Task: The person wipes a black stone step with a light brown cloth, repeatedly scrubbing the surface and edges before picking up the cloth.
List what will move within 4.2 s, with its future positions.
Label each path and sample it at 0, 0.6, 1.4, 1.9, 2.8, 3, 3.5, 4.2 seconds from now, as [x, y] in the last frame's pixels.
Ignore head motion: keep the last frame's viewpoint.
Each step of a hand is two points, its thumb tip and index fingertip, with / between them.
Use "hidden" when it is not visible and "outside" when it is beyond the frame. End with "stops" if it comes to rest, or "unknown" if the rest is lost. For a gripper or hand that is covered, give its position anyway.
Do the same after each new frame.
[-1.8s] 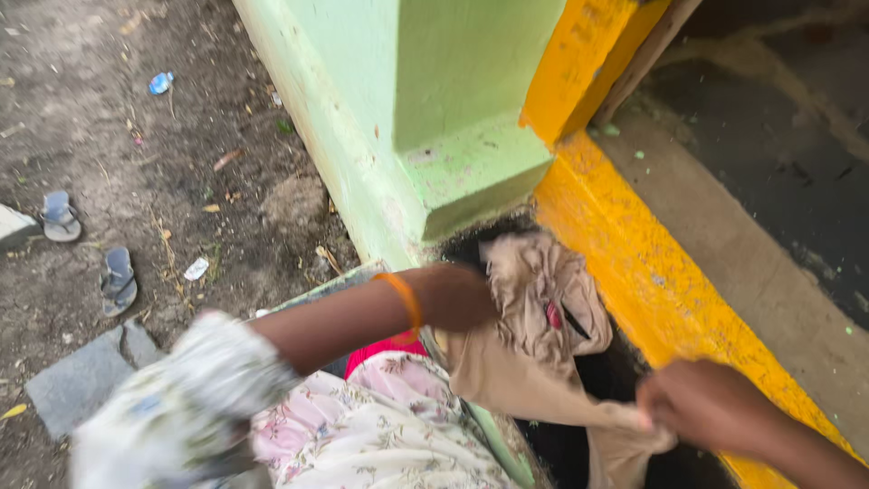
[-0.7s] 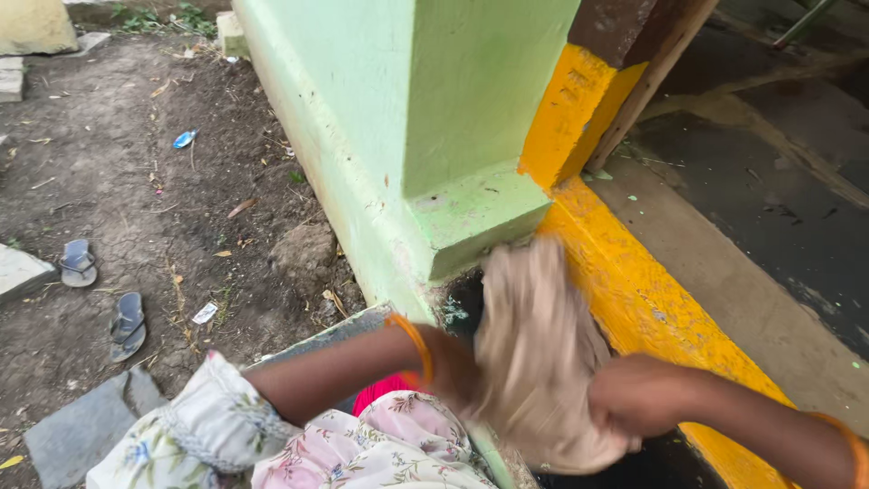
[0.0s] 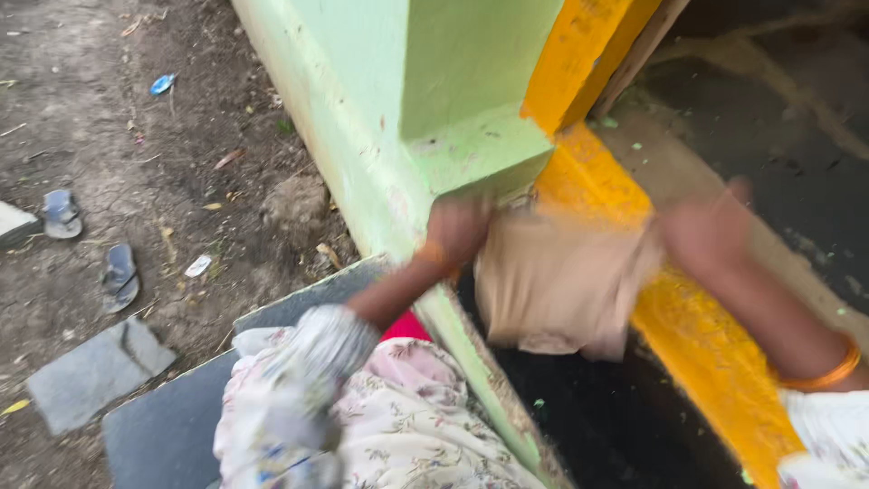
light brown cloth: [559, 283] [554, 308] [540, 259] [536, 260] outside [661, 411] [571, 275] [517, 247]
left hand: [486, 232]/[493, 213] [498, 275]/[499, 274] [541, 261]/[534, 226] [531, 249]/[524, 228] outside [647, 420]/[655, 389] [563, 276]/[556, 248] [400, 303]/[398, 299]
right hand: [668, 235]/[674, 239] [677, 281]/[671, 276] [532, 259]/[536, 233] [536, 245]/[531, 231] outside [652, 419]/[676, 392] [571, 273]/[585, 252] [517, 231]/[535, 225]

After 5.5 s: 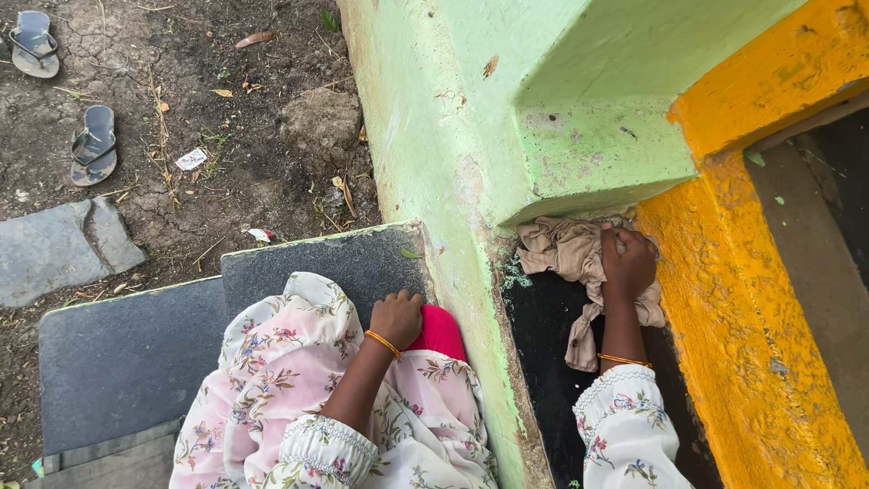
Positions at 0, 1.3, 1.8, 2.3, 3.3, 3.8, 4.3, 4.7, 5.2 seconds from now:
light brown cloth: [584, 258] [583, 269] [564, 282] [534, 391] outside outside outside outside outside
left hand: [418, 313]/[415, 307] [417, 319]/[414, 312] [401, 308]/[400, 305] [533, 417]/[541, 386] outside outside outside outside/[671, 459] [632, 344]/[610, 293]
right hand: [604, 227]/[611, 234] [604, 232]/[610, 241] [592, 242]/[598, 243] [530, 379]/[536, 372] outside outside outside outside outside

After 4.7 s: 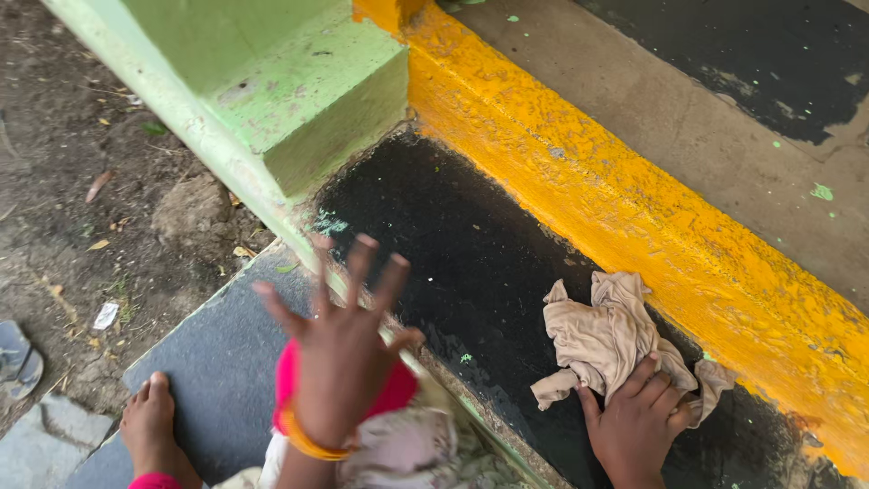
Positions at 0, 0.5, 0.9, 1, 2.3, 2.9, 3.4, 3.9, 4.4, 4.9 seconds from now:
light brown cloth: [611, 342] [603, 336] [602, 330] [596, 330] [587, 307] [745, 201] [524, 238] [514, 368] [513, 303] [626, 424]
left hand: [420, 339]/[402, 267] [343, 205]/[320, 180] [327, 171]/[321, 113] [321, 174]/[329, 111] [296, 140]/[335, 127] [272, 136]/[313, 123] [459, 266]/[498, 224] [475, 410]/[499, 406] [487, 346]/[500, 315] [595, 453]/[620, 446]
right hand: [582, 390]/[655, 359] [580, 383]/[649, 350] [586, 376]/[648, 337] [584, 375]/[646, 337] [590, 338]/[634, 306] [698, 215]/[756, 210] [510, 293]/[530, 261] [518, 456]/[535, 408] [510, 372]/[525, 323] outside/[652, 473]

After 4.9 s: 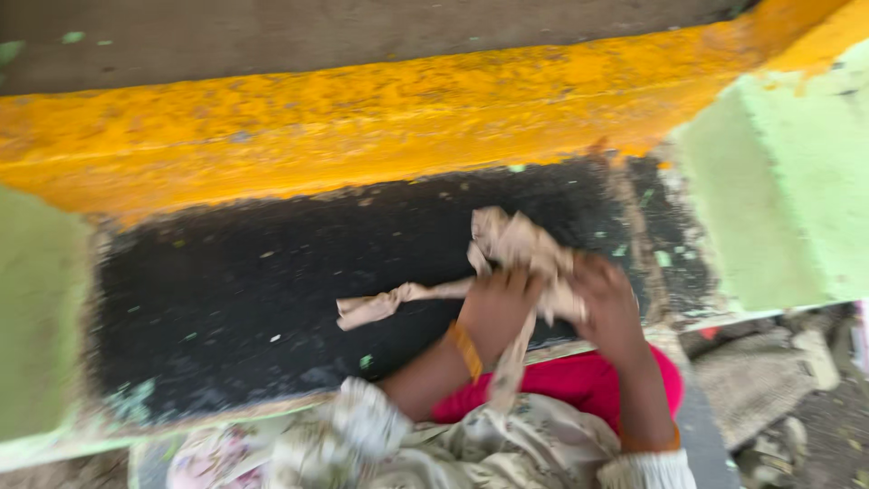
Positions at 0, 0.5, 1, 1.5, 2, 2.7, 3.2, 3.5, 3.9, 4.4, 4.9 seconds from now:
light brown cloth: [523, 261] [580, 160] [616, 247] [612, 173] [509, 269] [461, 201] [436, 201] [197, 263] [466, 261] [464, 304] [461, 292]
left hand: [523, 301]/[531, 280] [578, 171]/[585, 151] [630, 289]/[626, 255] [608, 202]/[610, 164] [493, 311]/[486, 282] [446, 223]/[440, 203] [393, 225]/[386, 191] [173, 311]/[148, 287] [441, 301]/[432, 271] [438, 374]/[431, 328] [471, 357]/[461, 304]
right hand: [568, 307]/[564, 274] [617, 185]/[618, 136] [661, 288]/[659, 240] [645, 212]/[657, 163] [541, 317]/[530, 274] [506, 230]/[494, 198] [417, 226]/[434, 167] [213, 309]/[184, 262] [499, 288]/[493, 246] [460, 375]/[486, 296] [475, 356]/[481, 298]

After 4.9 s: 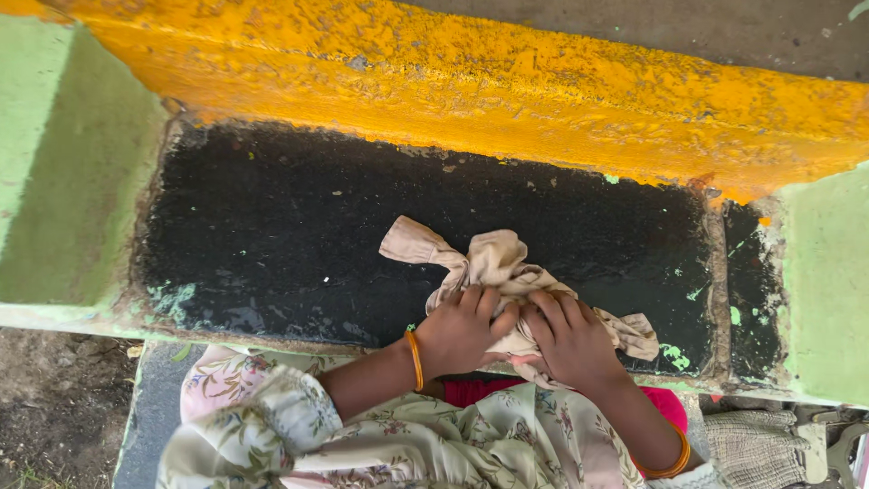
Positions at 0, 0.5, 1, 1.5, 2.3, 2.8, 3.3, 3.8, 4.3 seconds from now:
light brown cloth: [509, 292] [523, 289] [493, 257] [507, 255] [497, 269] [518, 268] [515, 269] [518, 219] [492, 265]
left hand: [506, 360]/[509, 305] [529, 298]/[524, 279] [462, 235]/[448, 202] [396, 266]/[387, 252] [476, 228]/[467, 207] [491, 325]/[511, 229] [491, 305]/[500, 231] [512, 237]/[499, 205] [506, 287]/[477, 225]
right hand: [512, 360]/[530, 303] [535, 287]/[537, 278] [518, 215]/[538, 205] [596, 312]/[622, 283] [528, 246]/[531, 187] [520, 345]/[533, 248] [513, 302]/[511, 243] [515, 230]/[533, 208] [508, 280]/[537, 236]

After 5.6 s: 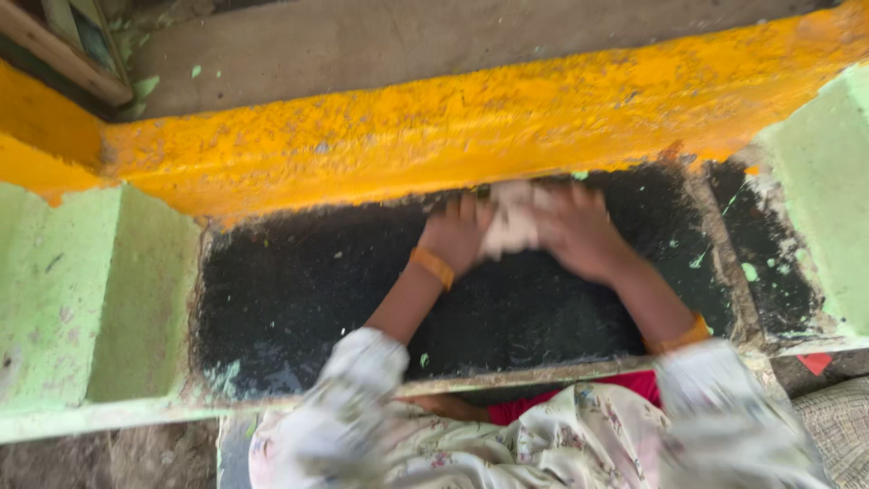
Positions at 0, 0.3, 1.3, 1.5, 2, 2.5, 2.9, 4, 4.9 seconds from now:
light brown cloth: [513, 220] [497, 247] [497, 315] [498, 294] [501, 325] [472, 298] [582, 362] [546, 213] [562, 190]
left hand: [489, 258]/[491, 204] [485, 302]/[473, 245] [479, 326]/[467, 301] [468, 310]/[466, 293] [481, 344]/[468, 318] [444, 321]/[447, 304] [561, 399]/[542, 348] [535, 242]/[511, 214] [541, 215]/[528, 177]
right hand: [543, 245]/[517, 211] [527, 288]/[502, 261] [525, 336]/[498, 297] [522, 328]/[498, 289] [531, 351]/[512, 310] [508, 330]/[492, 289] [609, 393]/[589, 353] [584, 234]/[571, 204] [585, 214]/[589, 174]

